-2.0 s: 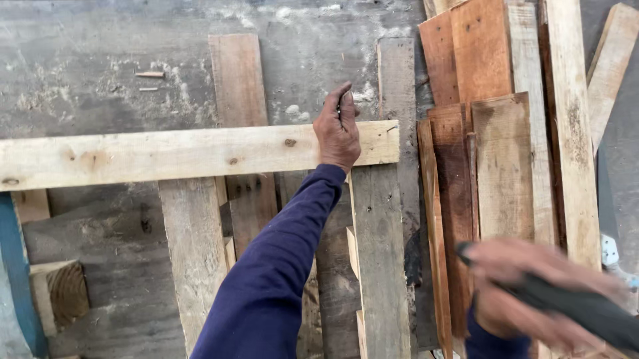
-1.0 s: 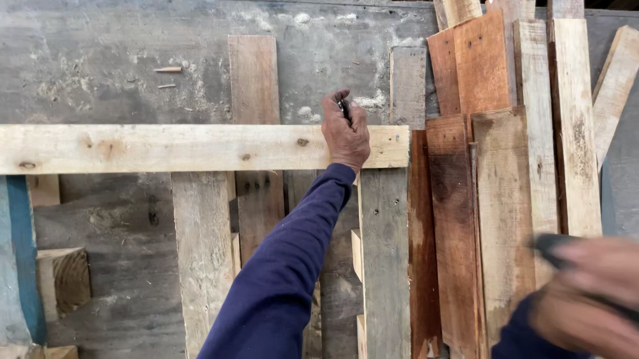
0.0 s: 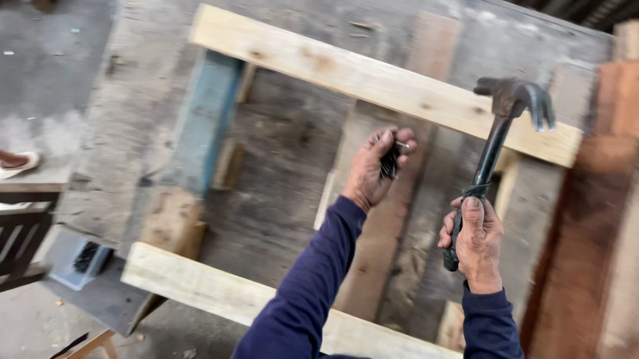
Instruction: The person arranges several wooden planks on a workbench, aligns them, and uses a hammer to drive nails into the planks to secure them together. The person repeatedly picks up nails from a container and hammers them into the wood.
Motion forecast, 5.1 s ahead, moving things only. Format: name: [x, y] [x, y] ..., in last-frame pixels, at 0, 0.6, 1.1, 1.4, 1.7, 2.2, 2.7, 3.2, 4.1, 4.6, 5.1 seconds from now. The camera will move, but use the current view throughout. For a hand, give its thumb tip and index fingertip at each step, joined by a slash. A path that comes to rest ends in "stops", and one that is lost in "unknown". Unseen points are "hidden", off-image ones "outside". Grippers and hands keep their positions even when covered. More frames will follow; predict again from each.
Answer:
claw hammer with black grip: [490, 158] [312, 124] [285, 112] [293, 121] [296, 121] [289, 118] [266, 77] [270, 43] [278, 123] [251, 107] [287, 163]
bunch of dark nails: [390, 160] [208, 128] [189, 66] [190, 54] [203, 45] [197, 45] [209, 50] [181, 55] hidden hidden hidden
pale plank with dark knots: [384, 86] [384, 86] [384, 86] [384, 86] [384, 86] [384, 86] [384, 86] [384, 86] [370, 70] [371, 77] [376, 80]
single steel nail: hidden hidden [201, 54] [207, 44] [211, 36] [205, 37] [218, 43] [206, 36] stops
left hand: [387, 134]/[397, 131] [205, 110]/[205, 111] [196, 62]/[203, 63] [201, 50]/[209, 45] [212, 36]/[219, 43] [207, 32]/[212, 35] [219, 44]/[221, 44] [190, 36]/[201, 42] [209, 21]/[215, 27] [217, 28]/[221, 34] [222, 35]/[227, 44]
right hand: [473, 204]/[457, 210] [298, 164]/[304, 173] [271, 147]/[280, 162] [282, 148]/[291, 161] [281, 146]/[288, 162] [275, 145]/[283, 159] [240, 117]/[254, 121] [239, 93]/[259, 99] [272, 145]/[261, 154] [247, 129]/[234, 138] [271, 198]/[274, 208]

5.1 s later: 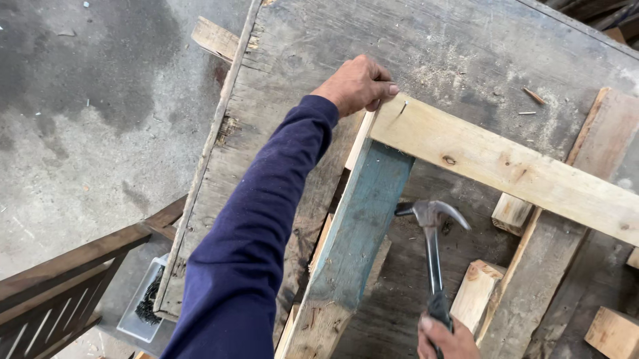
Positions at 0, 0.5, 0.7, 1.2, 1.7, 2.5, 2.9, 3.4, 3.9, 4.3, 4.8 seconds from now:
claw hammer with black grip: [434, 264] [419, 249] [421, 227] [432, 237] [438, 221] [427, 225] [475, 200] [475, 155] [441, 222] [440, 218] [513, 222]
pale plank with dark knots: [559, 188] [565, 192] [568, 187] [570, 188] [580, 180] [554, 178] [548, 175] [542, 179] [548, 196] [542, 194] [542, 194]
left hand: [396, 90]/[390, 97] [396, 92]/[390, 97] [397, 94]/[396, 95] [399, 92]/[392, 74] [408, 60]/[411, 65] [389, 99]/[387, 90] [372, 97]/[380, 94] [361, 93]/[371, 95] [369, 101]/[379, 100] [359, 90]/[360, 84] [333, 96]/[336, 101]
right hand: [424, 315]/[420, 321] [405, 294]/[408, 295] [407, 281]/[411, 285] [414, 287]/[417, 289] [415, 273]/[417, 273] [409, 269]/[413, 276] [455, 266]/[450, 268] [488, 201]/[469, 223] [421, 270]/[425, 267] [422, 263]/[429, 270] [480, 289]/[461, 264]

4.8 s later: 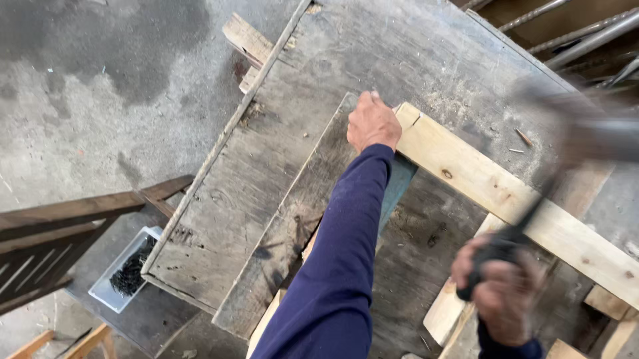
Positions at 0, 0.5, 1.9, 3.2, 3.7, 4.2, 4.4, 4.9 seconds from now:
claw hammer with black grip: [534, 207] [633, 286] [515, 251] [610, 273] outside outside [609, 277] [591, 262]
bunch of dark nails: hidden hidden hidden [563, 182] [561, 149] [567, 143] [564, 148] [560, 140]
left hand: [376, 96]/[375, 102] [368, 89]/[365, 88] [357, 56]/[345, 55] [582, 197]/[581, 193] [578, 148]/[570, 143] [588, 146]/[572, 147] [586, 143]/[570, 145] [581, 140]/[563, 143]
right hand: [502, 262]/[483, 244] outside/[610, 258] [496, 312]/[474, 298] [599, 321]/[566, 301] outside outside/[625, 313] [603, 320]/[568, 308] [593, 311]/[553, 301]

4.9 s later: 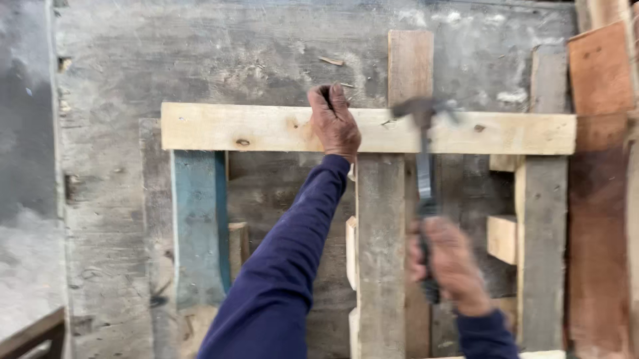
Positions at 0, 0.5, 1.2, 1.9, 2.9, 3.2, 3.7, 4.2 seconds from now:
claw hammer with black grip: [425, 179] [413, 179] [428, 175] outside outside outside outside outside
bunch of dark nails: [326, 96] [319, 100] [320, 95] [369, 309] outside outside hidden hidden
pale greenish plank: hidden hidden hidden outside outside outside [382, 355] outside
left hand: [335, 88]/[336, 96] [327, 87]/[328, 93] [328, 87]/[332, 93] [368, 288]/[377, 295] outside outside outside outside
right hand: [439, 225]/[422, 231] [422, 214]/[397, 231] [412, 211]/[409, 211] outside outside outside outside outside

